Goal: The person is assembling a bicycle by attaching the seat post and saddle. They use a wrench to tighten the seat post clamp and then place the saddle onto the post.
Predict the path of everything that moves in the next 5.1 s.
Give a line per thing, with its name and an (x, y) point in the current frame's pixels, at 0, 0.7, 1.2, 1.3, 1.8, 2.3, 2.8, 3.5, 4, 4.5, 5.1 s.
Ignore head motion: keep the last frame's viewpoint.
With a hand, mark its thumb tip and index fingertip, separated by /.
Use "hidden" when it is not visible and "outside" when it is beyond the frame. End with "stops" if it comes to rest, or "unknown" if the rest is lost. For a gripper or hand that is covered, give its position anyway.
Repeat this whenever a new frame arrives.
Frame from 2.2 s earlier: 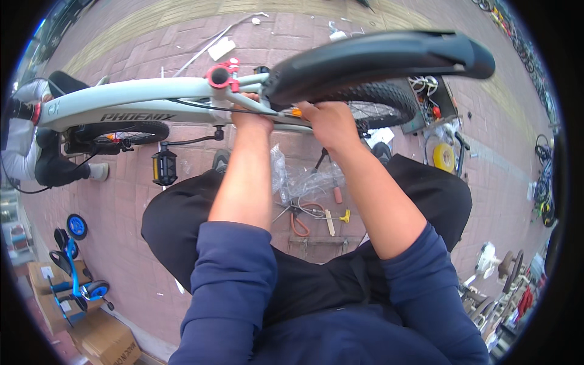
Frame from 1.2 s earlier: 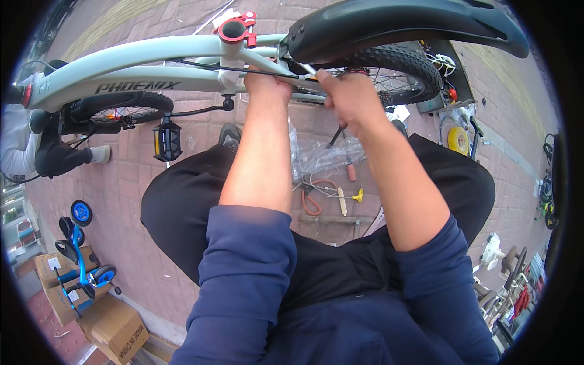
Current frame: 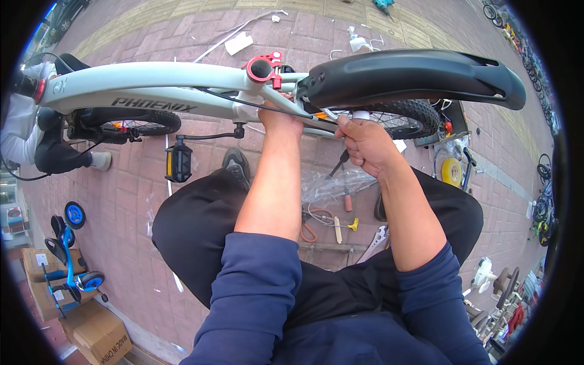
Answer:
silver open-end wrench: (332, 116) (309, 117) (337, 109) (335, 108) (311, 116) (321, 111) (325, 113) (328, 118) (339, 115) (338, 115) (336, 111)
right hand: (341, 114)/(340, 134) (313, 130)/(300, 150) (337, 109)/(341, 122) (339, 106)/(344, 117) (315, 128)/(307, 149) (329, 117)/(330, 136) (329, 121)/(333, 140) (331, 126)/(329, 147) (345, 118)/(347, 136) (344, 117)/(347, 135) (341, 109)/(345, 127)

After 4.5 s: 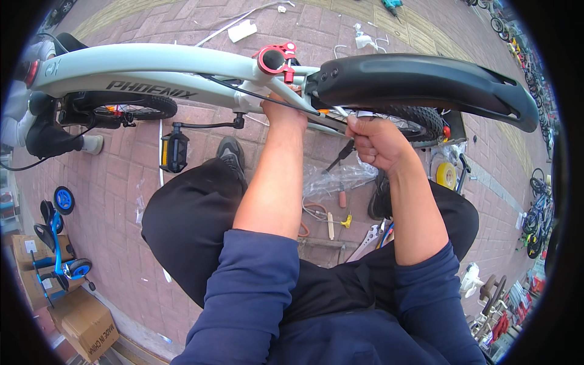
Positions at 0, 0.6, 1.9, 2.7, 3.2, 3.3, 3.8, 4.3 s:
silver open-end wrench: (343, 112) (341, 108) (327, 116) (321, 115) (326, 108) (315, 113) (342, 109) (327, 116)
right hand: (349, 114)/(350, 133) (347, 107)/(349, 124) (327, 128)/(320, 150) (320, 134)/(315, 159) (333, 121)/(332, 142) (312, 129)/(302, 153) (347, 110)/(351, 128) (328, 128)/(322, 153)

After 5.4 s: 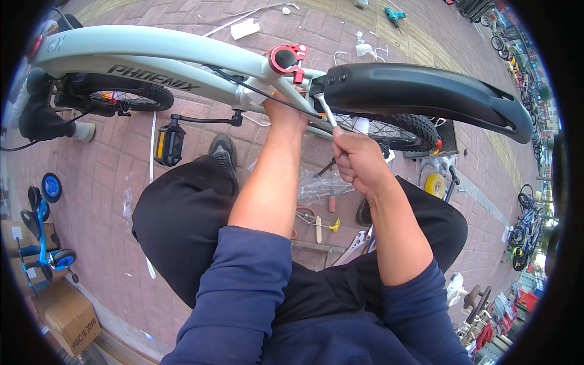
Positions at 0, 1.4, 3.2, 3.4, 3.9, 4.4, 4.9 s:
silver open-end wrench: (328, 113) (339, 116) (345, 124) (345, 119) (343, 117) (328, 113) (331, 113)
right hand: (337, 127)/(340, 152) (345, 120)/(346, 135) (353, 130)/(349, 156) (350, 124)/(353, 147) (349, 119)/(351, 142) (334, 127)/(331, 155) (335, 125)/(339, 149)

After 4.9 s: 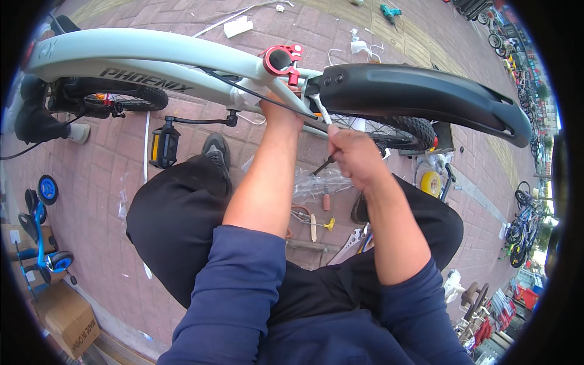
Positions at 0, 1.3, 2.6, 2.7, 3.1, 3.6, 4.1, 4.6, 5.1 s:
silver open-end wrench: (324, 112) (340, 113) (314, 113) (310, 111) (329, 110) (305, 121) (329, 115) (338, 114) (321, 116)
right hand: (329, 125)/(333, 149) (345, 112)/(345, 130) (312, 132)/(307, 155) (312, 127)/(301, 150) (340, 118)/(343, 139) (302, 143)/(292, 171) (340, 128)/(343, 152) (343, 114)/(343, 133) (329, 131)/(325, 155)

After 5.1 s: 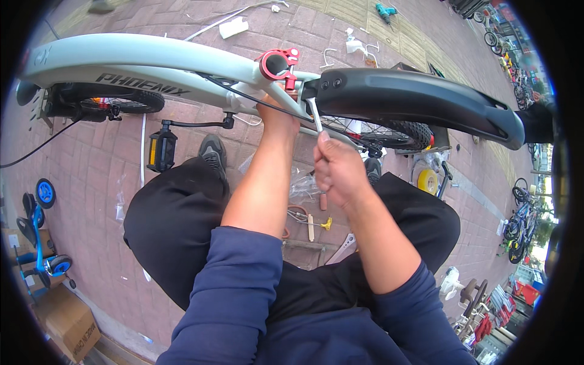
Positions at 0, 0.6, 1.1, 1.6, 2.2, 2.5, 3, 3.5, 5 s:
silver open-end wrench: (316, 117) (332, 113) (318, 110) (302, 115) (330, 113) (329, 115) (304, 114) (331, 120) (313, 119)
right hand: (324, 131)/(320, 155) (335, 113)/(339, 124) (327, 124)/(325, 143) (299, 133)/(290, 156) (333, 115)/(340, 132) (332, 115)/(337, 132) (304, 133)/(295, 156) (334, 125)/(337, 145) (313, 134)/(311, 156)

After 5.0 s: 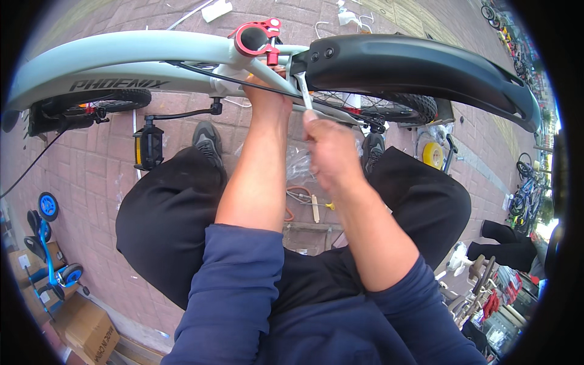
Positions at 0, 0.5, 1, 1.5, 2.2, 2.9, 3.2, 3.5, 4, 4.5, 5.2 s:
silver open-end wrench: (306, 94) (297, 93) (304, 93) (329, 90) (294, 94) (331, 151) hidden hidden hidden hidden hidden
yellow-handled tool: (251, 76) (250, 77) (246, 77) (249, 75) (268, 95) (299, 129) (200, 28) (239, 23) (248, 21) (240, 20) (230, 24)
black plastic rear fender: (422, 66) (422, 66) (422, 66) (422, 66) (422, 66) (422, 66) (424, 60) (400, 75) (393, 91) (391, 91) (381, 94)
left hand: (270, 62)/(264, 70) (267, 59)/(266, 63) (266, 63)/(262, 70) (267, 59)/(264, 67) (264, 60)/(264, 66) (305, 122)/(312, 135) (233, 35)/(227, 56) (249, 40)/(235, 32) (249, 41)/(236, 30) (242, 44)/(234, 33) (232, 48)/(231, 40)
right hand: (306, 111)/(306, 135) (298, 112)/(294, 141) (308, 109)/(310, 140) (332, 91)/(336, 105) (289, 112)/(283, 140) (342, 178)/(344, 195) (309, 100)/(315, 100) (302, 74)/(300, 69) (296, 54)/(310, 57) (371, 97)/(376, 65) (289, 68)/(291, 70)

